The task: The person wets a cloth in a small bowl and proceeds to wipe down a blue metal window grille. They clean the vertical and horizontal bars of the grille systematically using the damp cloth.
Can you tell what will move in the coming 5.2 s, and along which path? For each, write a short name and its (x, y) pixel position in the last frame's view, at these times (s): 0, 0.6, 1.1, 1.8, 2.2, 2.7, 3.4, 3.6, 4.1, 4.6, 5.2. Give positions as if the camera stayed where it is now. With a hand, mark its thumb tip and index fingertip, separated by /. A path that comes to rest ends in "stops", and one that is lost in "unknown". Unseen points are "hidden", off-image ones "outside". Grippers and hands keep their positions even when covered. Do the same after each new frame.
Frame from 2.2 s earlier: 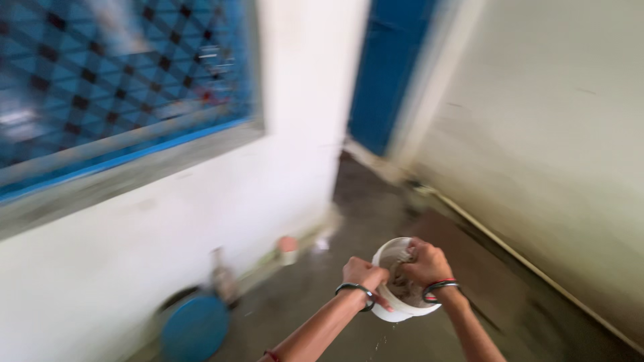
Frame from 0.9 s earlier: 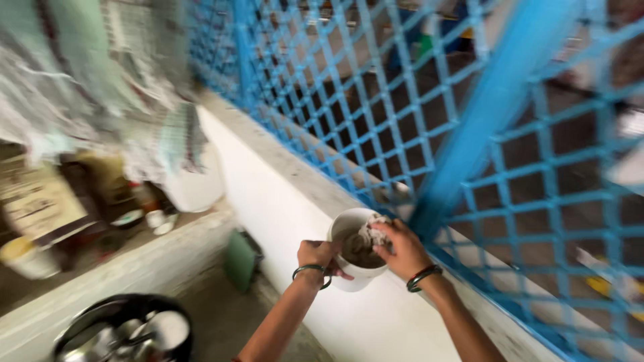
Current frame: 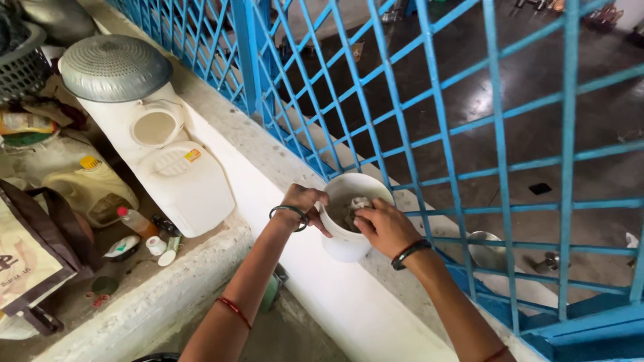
small white plastic bowl: (353, 216) (358, 229) (358, 229) (358, 229) (358, 229) (358, 229) (358, 229) (358, 229) (358, 229) (358, 229) (410, 280)
off-white cleaning cloth: (358, 209) (376, 166) (361, 184) (370, 165) (353, 180) (354, 192) hidden hidden hidden (361, 192) (422, 284)
left hand: (325, 198)/(323, 207) (375, 226)/(350, 177) (348, 170)/(356, 156) (355, 170)/(354, 162) (375, 182)/(375, 176) (359, 212)/(356, 207) (353, 197)/(353, 192) (358, 197)/(355, 190) (365, 202)/(353, 190) (344, 199)/(347, 180) (399, 285)/(403, 272)
right hand: (358, 223)/(358, 216) (397, 144)/(388, 133) (365, 194)/(406, 144) (387, 157)/(381, 146) (373, 208)/(372, 177) (357, 205)/(355, 166) (361, 197)/(364, 190) (361, 199)/(363, 190) (364, 206)/(361, 197) (370, 259)/(380, 202) (399, 338)/(414, 329)

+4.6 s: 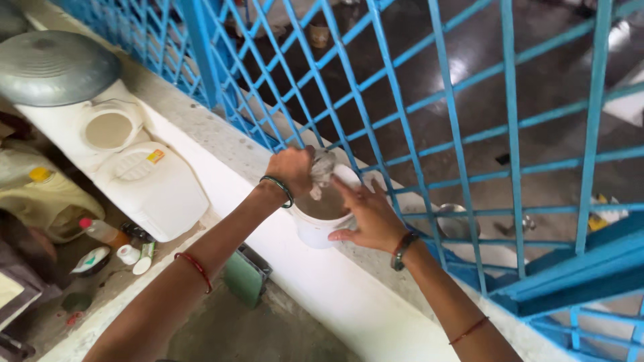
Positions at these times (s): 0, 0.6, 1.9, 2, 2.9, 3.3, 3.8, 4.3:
small white plastic bowl: (326, 210) (367, 250) outside outside outside outside outside outside
off-white cleaning cloth: (320, 173) (382, 254) outside outside outside outside hidden hidden
left hand: (304, 181)/(306, 162) (360, 257)/(364, 244) outside outside outside outside outside outside
right hand: (332, 236)/(336, 180) (360, 306)/(373, 296) outside outside outside outside outside outside

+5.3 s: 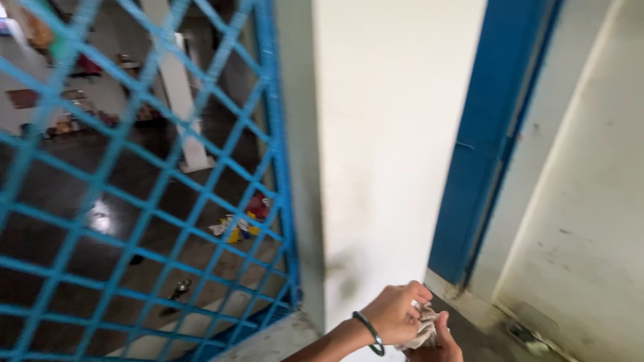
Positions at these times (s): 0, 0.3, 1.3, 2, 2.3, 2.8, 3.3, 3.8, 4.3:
off-white cleaning cloth: (421, 327) (345, 286) (256, 124) (251, 34) (228, 32) (189, 114) (242, 53) (210, 62) (177, 143)
left hand: (416, 322)/(423, 301) (318, 284)/(332, 269) (155, 114)/(138, 99) (166, 120)/(154, 124) (159, 121)/(147, 121) (144, 135)/(136, 118) (139, 133)/(136, 130) (140, 134)/(126, 129) (131, 149)/(118, 141)
right hand: (439, 314)/(417, 305) (361, 270)/(370, 243) (281, 135)/(263, 81) outside outside (170, 142)/(176, 112) (215, 24)/outside (177, 114)/(194, 68) (181, 188)/(162, 148)

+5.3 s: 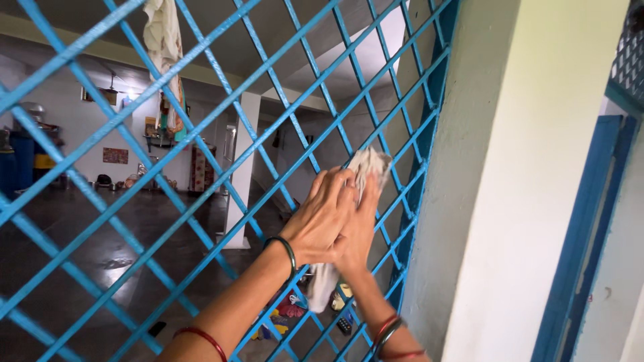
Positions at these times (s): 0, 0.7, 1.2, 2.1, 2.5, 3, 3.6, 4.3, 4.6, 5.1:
off-white cleaning cloth: (360, 191) (362, 163) (416, 99) (373, 166) (434, 70) (394, 72) (352, 137) (371, 78) (341, 87) (294, 153)
left hand: (344, 229)/(350, 192) (326, 145)/(318, 140) (332, 140)/(325, 137) (324, 151)/(317, 144) (323, 156)/(318, 151) (325, 152)/(312, 150) (323, 161)/(305, 151) (319, 143)/(280, 104) (315, 146)/(279, 106) (308, 152)/(272, 113)
right hand: (332, 205)/(354, 175) (362, 125)/(375, 99) (425, 52)/(438, 26) (359, 177)/(370, 142) (438, 43)/(479, 20) (378, 72)/(392, 46) (324, 160)/(337, 138) (362, 67)/(373, 26) (325, 120)/(322, 68) (308, 176)/(291, 169)

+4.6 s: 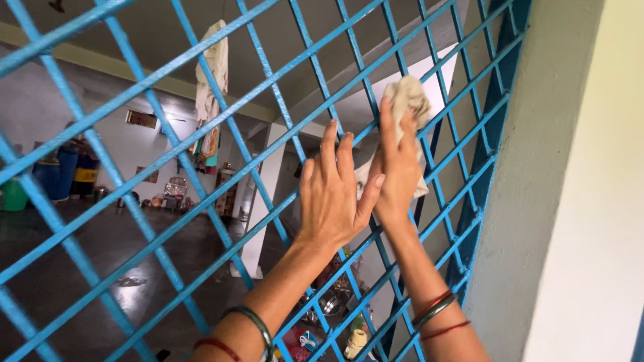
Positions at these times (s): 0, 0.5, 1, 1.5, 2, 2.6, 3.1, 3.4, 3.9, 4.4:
off-white cleaning cloth: (406, 121) (348, 179) (410, 54) (367, 86) (324, 133) (368, 38) (275, 78) (261, 111) (336, 149) (304, 132)
left hand: (378, 176)/(345, 134) (371, 182)/(337, 140) (317, 122)/(303, 81) (320, 117)/(297, 118) (322, 122)/(292, 117) (336, 130)/(287, 73) (277, 89)/(224, 49) (255, 92)/(229, 91) (271, 123)/(249, 101) (265, 128)/(254, 102)
right hand: (383, 151)/(389, 102) (359, 204)/(343, 195) (393, 33)/(426, 1) (332, 104)/(353, 67) (325, 154)/(350, 114) outside (222, 102)/(231, 56) (270, 162)/(255, 131) (335, 128)/(344, 86) (280, 125)/(312, 81)

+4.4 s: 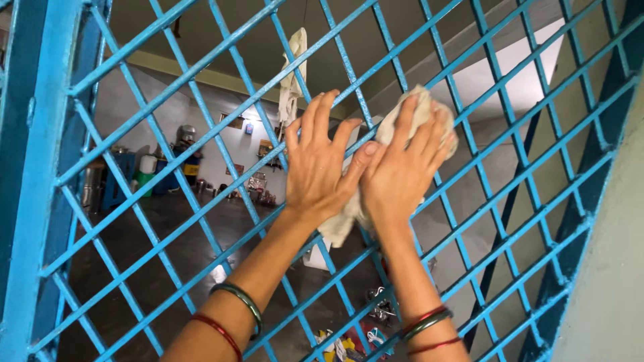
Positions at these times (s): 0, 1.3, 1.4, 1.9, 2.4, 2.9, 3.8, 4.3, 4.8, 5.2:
off-white cleaning cloth: (402, 146) (397, 170) (386, 194) (389, 185) (425, 140) (438, 111) (416, 50) (366, 94) (338, 176) (465, 244)
left hand: (371, 146)/(357, 119) (373, 146)/(347, 110) (373, 147)/(349, 111) (354, 140)/(319, 88) (366, 166)/(331, 100) (364, 166)/(330, 104) (356, 157)/(321, 100) (321, 145)/(281, 100) (290, 203)/(283, 157) (436, 277)/(391, 205)
right hand: (378, 139)/(414, 97) (375, 186)/(386, 159) (360, 210)/(364, 186) (349, 174)/(342, 144) (422, 126)/(430, 101) (446, 105)/(443, 68) (421, 31)/(430, 6) (349, 117)/(333, 75) (345, 178)/(342, 151) (461, 228)/(450, 195)

